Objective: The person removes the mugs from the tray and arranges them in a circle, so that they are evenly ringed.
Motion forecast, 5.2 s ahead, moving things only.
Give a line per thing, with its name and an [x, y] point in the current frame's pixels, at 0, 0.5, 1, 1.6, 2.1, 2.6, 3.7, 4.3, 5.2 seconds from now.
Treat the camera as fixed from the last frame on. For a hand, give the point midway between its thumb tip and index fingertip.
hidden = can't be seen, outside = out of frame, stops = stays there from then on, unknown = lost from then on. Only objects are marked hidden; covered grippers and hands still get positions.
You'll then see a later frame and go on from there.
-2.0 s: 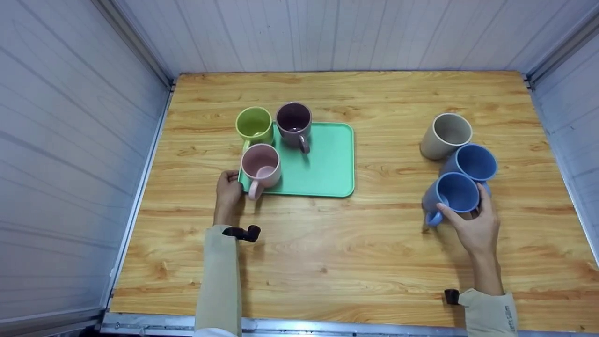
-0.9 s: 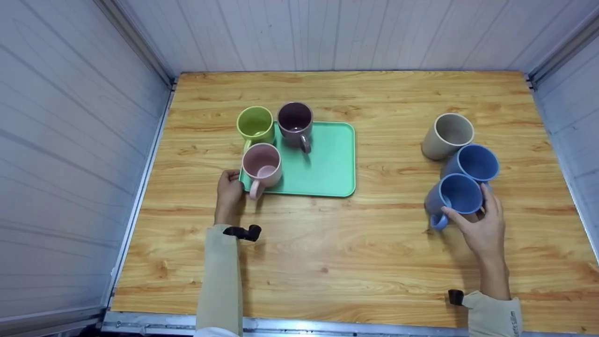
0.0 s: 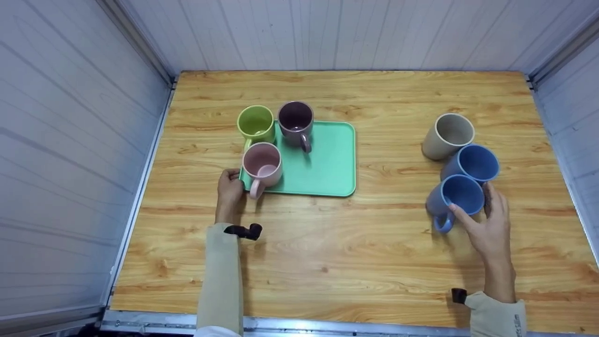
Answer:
pink mug: [263, 165] [263, 165] [263, 165] [263, 165] [263, 165] [263, 165] [263, 165] [272, 168] [337, 181]
right hand: [467, 192] [445, 171] [398, 154] [346, 152] [304, 159] [278, 160] [260, 160] [270, 165] [335, 178]

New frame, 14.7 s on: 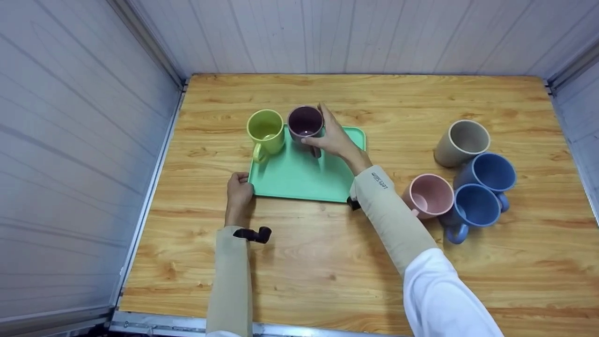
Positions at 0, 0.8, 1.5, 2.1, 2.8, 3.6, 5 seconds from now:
dark purple mug: [306, 126] [310, 128] [329, 133] [350, 139] [379, 146] [392, 152] [401, 159]
right hand: [309, 119] [306, 124] [325, 128] [348, 135] [379, 140] [390, 148] [400, 156]

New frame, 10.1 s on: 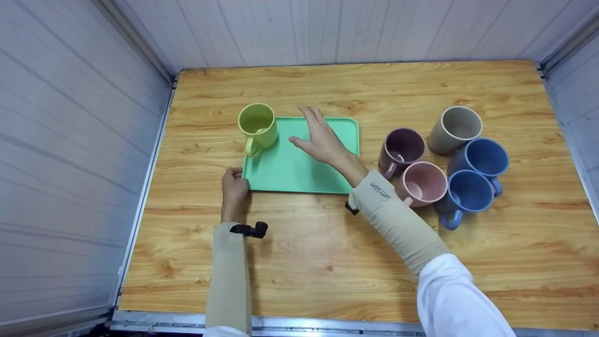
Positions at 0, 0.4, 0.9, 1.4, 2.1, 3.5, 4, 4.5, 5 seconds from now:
yellow-green mug: [257, 125] [257, 125] [257, 125] [258, 124] [258, 124] [273, 122] [299, 106] [339, 93] [377, 94]
right hand: [291, 121] [285, 121] [272, 122] [262, 122] [258, 117] [271, 117] [297, 100] [336, 87] [378, 84]

